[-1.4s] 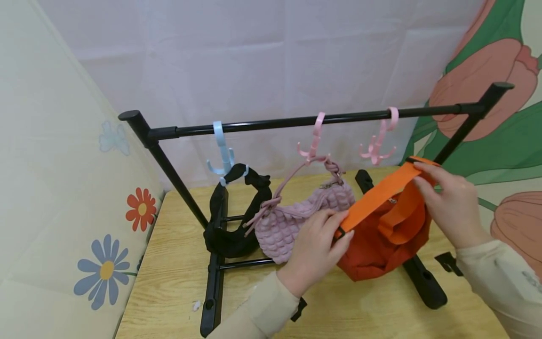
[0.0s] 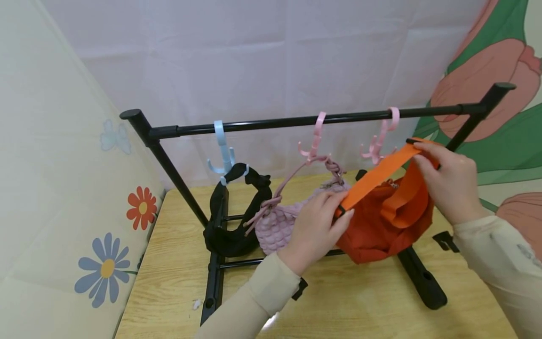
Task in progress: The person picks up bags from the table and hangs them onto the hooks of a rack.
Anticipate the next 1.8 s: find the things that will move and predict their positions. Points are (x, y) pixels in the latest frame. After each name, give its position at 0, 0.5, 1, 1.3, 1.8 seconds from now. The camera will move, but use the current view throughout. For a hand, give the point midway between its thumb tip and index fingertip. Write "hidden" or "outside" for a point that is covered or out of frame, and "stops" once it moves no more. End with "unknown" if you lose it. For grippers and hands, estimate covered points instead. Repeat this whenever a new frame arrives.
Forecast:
left hand: (355, 201) (357, 196) (356, 192) (354, 189) (351, 182)
right hand: (420, 147) (416, 141) (413, 139) stops

